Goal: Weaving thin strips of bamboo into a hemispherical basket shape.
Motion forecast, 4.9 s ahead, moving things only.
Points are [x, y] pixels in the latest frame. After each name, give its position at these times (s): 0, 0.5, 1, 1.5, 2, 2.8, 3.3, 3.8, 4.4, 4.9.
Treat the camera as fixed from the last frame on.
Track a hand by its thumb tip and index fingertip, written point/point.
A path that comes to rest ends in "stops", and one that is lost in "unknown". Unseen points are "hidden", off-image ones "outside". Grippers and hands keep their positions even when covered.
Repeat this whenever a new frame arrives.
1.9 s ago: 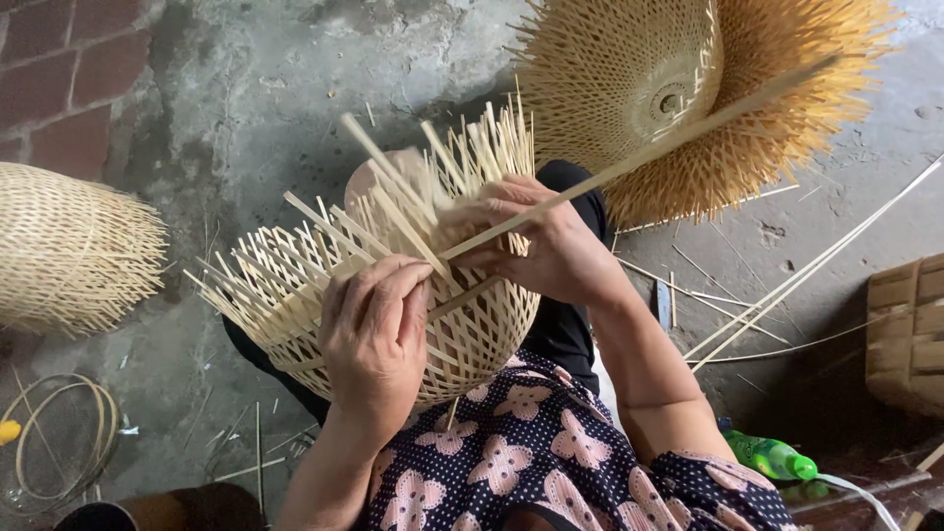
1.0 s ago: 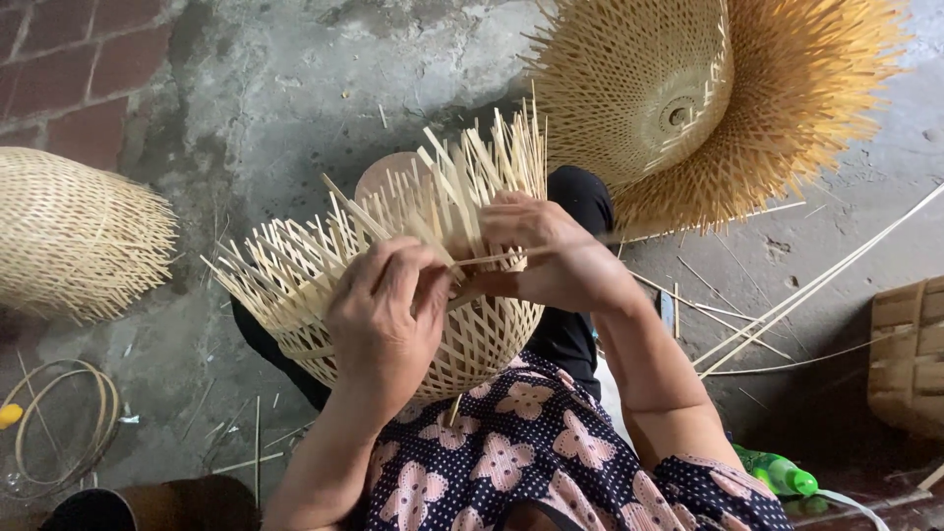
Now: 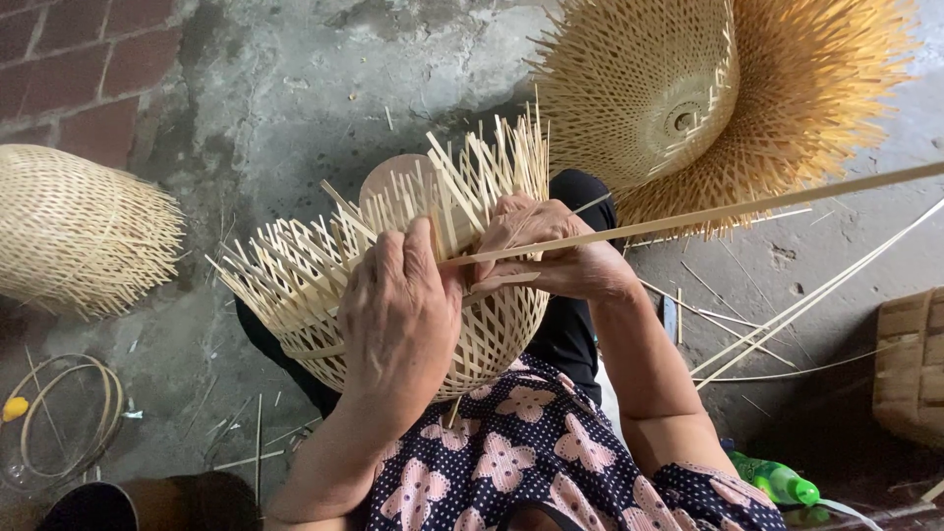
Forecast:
long thin bamboo strip: [679, 221] [668, 249] [643, 243] [650, 231] [666, 206] [677, 261] [662, 235] [644, 223] [660, 192] [645, 192]
left hand: [453, 274]/[419, 226] [446, 267]/[422, 258] [441, 267]/[425, 264] [444, 266]/[423, 242] [459, 281]/[442, 248] [464, 281]/[446, 270] [462, 283]/[445, 246] [456, 272]/[433, 251] [459, 276]/[438, 251] [439, 277]/[427, 232]
right hand: [486, 290]/[481, 269] [488, 279]/[478, 263] [461, 290]/[490, 267] [456, 269]/[467, 234] [465, 269]/[463, 254] [475, 276]/[476, 262] [466, 277]/[483, 261] [487, 271]/[482, 259] [462, 245]/[451, 208] [462, 249]/[461, 233]

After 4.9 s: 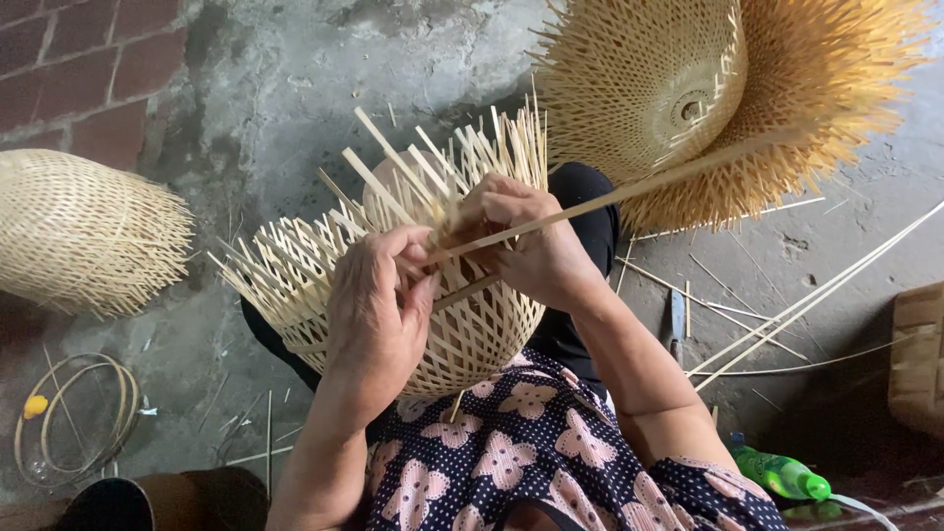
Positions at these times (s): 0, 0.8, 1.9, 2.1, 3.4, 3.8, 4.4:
partly woven bamboo basket: [413, 274] [409, 279] [407, 280] [403, 279] [400, 280] [399, 280] [387, 286]
long thin bamboo strip: [642, 186] [641, 174] [587, 179] [572, 173] [520, 184] [522, 176] [511, 158]
left hand: [434, 276]/[420, 232] [432, 279]/[413, 259] [434, 268]/[426, 261] [431, 269]/[421, 264] [460, 445]/[404, 302] [439, 382]/[346, 300] outside
right hand: [457, 248]/[456, 232] [456, 254]/[439, 227] [459, 284]/[473, 262] [469, 234]/[478, 225] [463, 238]/[476, 226] [463, 244]/[478, 229] [467, 246]/[479, 235]

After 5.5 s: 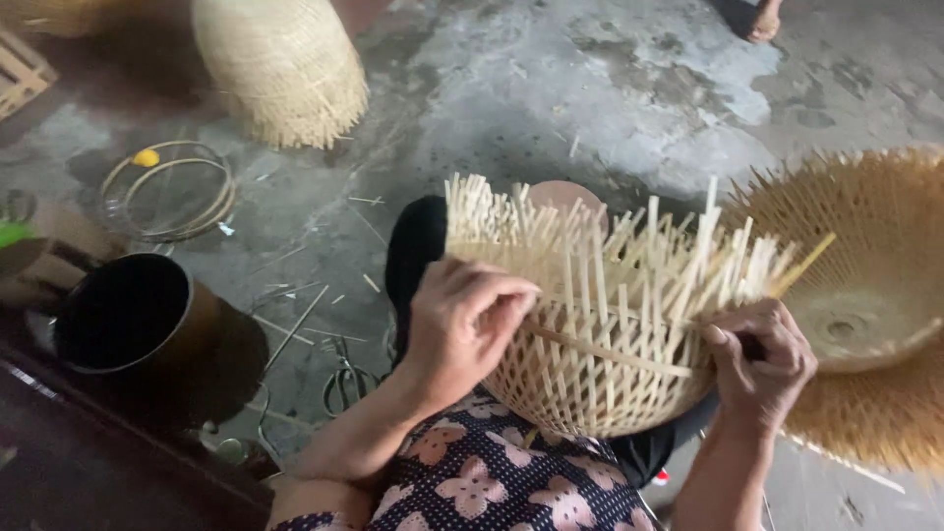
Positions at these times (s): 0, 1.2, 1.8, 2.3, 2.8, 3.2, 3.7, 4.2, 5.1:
partly woven bamboo basket: [597, 317] [602, 316] [541, 307] [653, 320] [642, 318] [638, 321] [641, 323] [640, 321] [634, 321]
long thin bamboo strip: [774, 289] [794, 291] [764, 315] [838, 331] [821, 303] [820, 308] [813, 323] stops
left hand: [532, 299]/[525, 290] [587, 295]/[576, 288] [445, 235]/[452, 243] [593, 288]/[580, 279] [646, 306]/[641, 281] [656, 302]/[678, 258] [667, 308]/[664, 290] [689, 310]/[701, 241] [697, 315]/[722, 278]
right hand: [706, 321]/[718, 325] [704, 328]/[716, 324] [666, 335]/[666, 321] [730, 338]/[732, 327] [724, 333]/[735, 329] [720, 333]/[730, 332] stops

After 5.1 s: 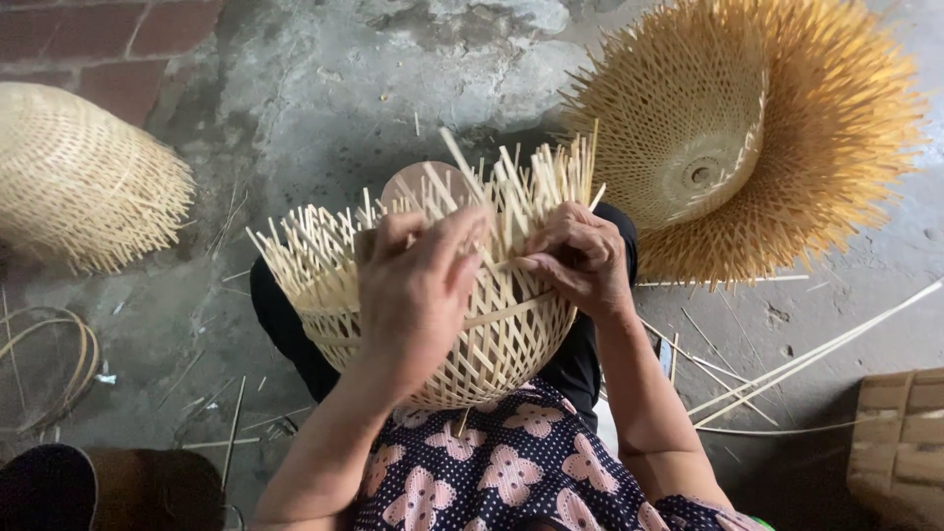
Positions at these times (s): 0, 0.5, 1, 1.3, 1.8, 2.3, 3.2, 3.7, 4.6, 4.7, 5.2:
partly woven bamboo basket: [443, 289] [438, 295] [440, 306] [431, 310] [429, 308] [430, 306] [421, 302] [441, 292] stops
long thin bamboo strip: [584, 215] [575, 194] [573, 196] [574, 194] [570, 196] [566, 196] [565, 197] [584, 228] [599, 244] [602, 248] [606, 235]
left hand: [490, 255]/[478, 218] [390, 339]/[348, 303] [374, 353]/[328, 315] [378, 324]/[353, 298] [399, 299]/[370, 305] [387, 299]/[365, 302] [398, 321]/[390, 305] [328, 317]/[318, 296] [298, 310]/[288, 288] [283, 317]/[263, 303] [439, 408]/[401, 340]
right hand: [520, 261]/[530, 250] [519, 263]/[531, 250] [525, 260]/[541, 250] [531, 252]/[547, 248] [528, 256]/[549, 251] [528, 259]/[545, 252] [525, 259]/[541, 249] [521, 265]/[538, 253] [581, 249]/[575, 213] stops

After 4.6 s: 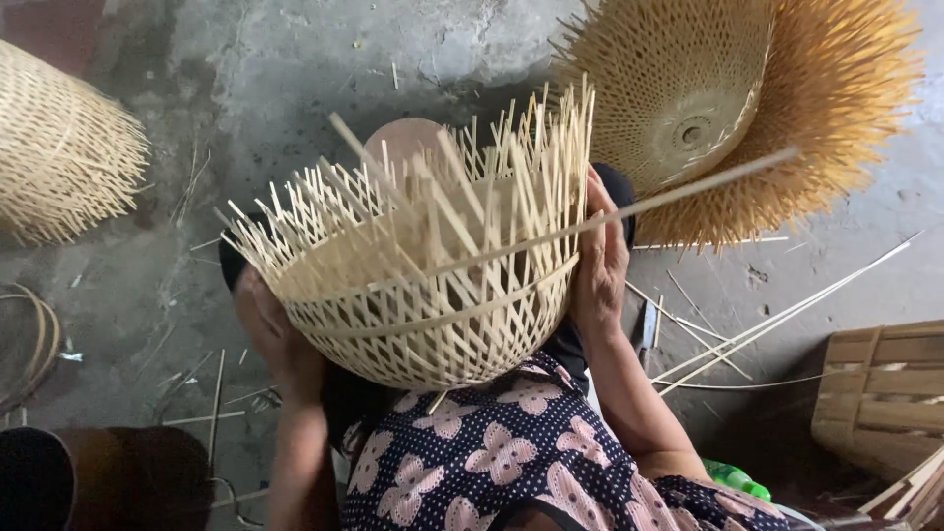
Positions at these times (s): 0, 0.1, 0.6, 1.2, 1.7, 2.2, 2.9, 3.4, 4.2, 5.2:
partly woven bamboo basket: [431, 265] [433, 265] [435, 262] [428, 262] [432, 258] [448, 265] [456, 265] [452, 265] stops
long thin bamboo strip: [612, 215] [615, 220] [619, 205] [610, 205] [622, 205] [670, 241] [645, 442] [593, 431] [686, 319] [688, 369]
left hand: [280, 286]/[267, 261] [263, 294]/[239, 278] [443, 394]/[403, 324] [462, 365]/[425, 326] [449, 305]/[429, 269] [478, 287]/[457, 236] [486, 303]/[479, 296] [484, 295]/[473, 297] [484, 290]/[466, 280] [483, 273]/[469, 282]
right hand: [593, 220]/[585, 181] [595, 218]/[586, 182] [593, 214]/[583, 182] [591, 212]/[583, 182] [592, 220]/[587, 218] [516, 269]/[506, 210] [482, 280]/[469, 200] [480, 281]/[473, 257] [518, 282]/[530, 269] [505, 258]/[514, 262]

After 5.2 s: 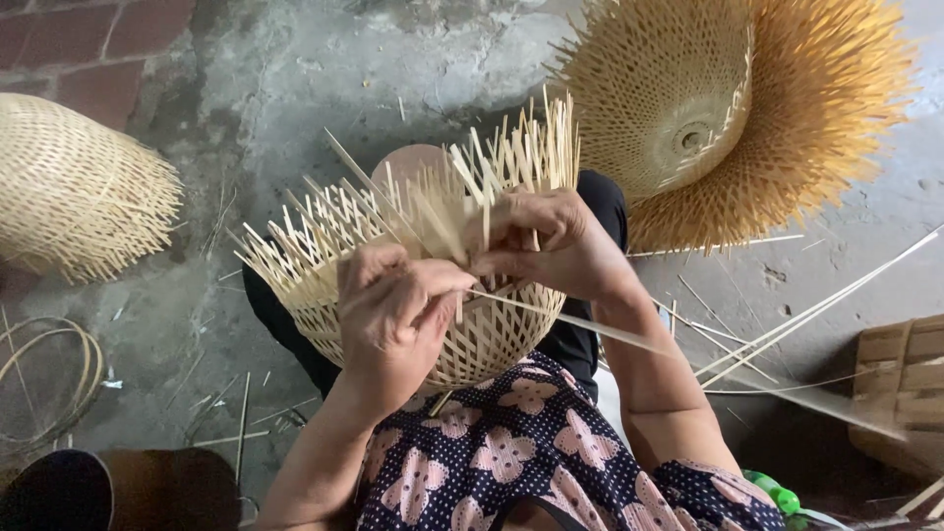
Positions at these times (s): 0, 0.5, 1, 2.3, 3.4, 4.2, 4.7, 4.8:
partly woven bamboo basket: [431, 268] [435, 264] [428, 262] [443, 269] [420, 285] [477, 241] [412, 263] [410, 257]
long thin bamboo strip: [664, 351] [656, 272] [651, 212] [631, 215] [612, 274] [572, 216] [628, 239] [664, 236]
left hand: [467, 273]/[450, 279] [486, 273]/[474, 255] [469, 268]/[431, 205] [474, 272]/[457, 223] [482, 280]/[478, 256] [510, 254]/[513, 215] [491, 275]/[494, 251] [476, 267]/[467, 248]
right hand: [482, 255]/[489, 259] [495, 250]/[486, 222] [492, 254]/[471, 223] [541, 253]/[547, 242] [499, 273]/[507, 251] [543, 205]/[544, 193] [487, 270]/[484, 216] [465, 268]/[470, 215]

